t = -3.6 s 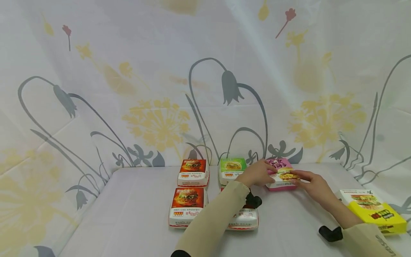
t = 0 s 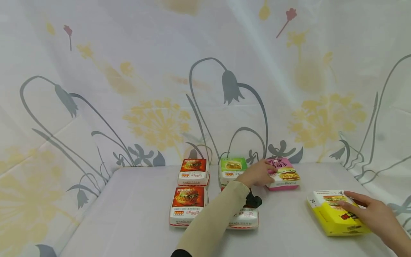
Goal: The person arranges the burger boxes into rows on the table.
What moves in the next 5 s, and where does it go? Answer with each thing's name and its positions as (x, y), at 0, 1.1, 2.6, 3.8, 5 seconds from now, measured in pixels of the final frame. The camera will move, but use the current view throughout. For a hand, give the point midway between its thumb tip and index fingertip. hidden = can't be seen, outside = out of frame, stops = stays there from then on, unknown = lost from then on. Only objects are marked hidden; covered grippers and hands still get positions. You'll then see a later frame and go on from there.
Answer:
yellow and white burger box: (338, 212) (300, 211) (295, 211) (293, 213) (290, 213)
left hand: (277, 176) (277, 176) (284, 195) (285, 208) (284, 208)
right hand: (343, 196) (306, 194) (300, 193) (302, 195) (306, 202)

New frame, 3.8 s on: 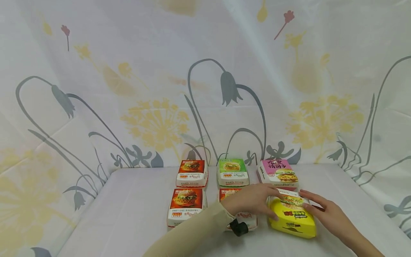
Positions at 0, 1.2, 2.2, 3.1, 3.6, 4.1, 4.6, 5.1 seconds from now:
right hand: (300, 196) (304, 203) (293, 197) (299, 200) (303, 202) (302, 205) (303, 211) (303, 213)

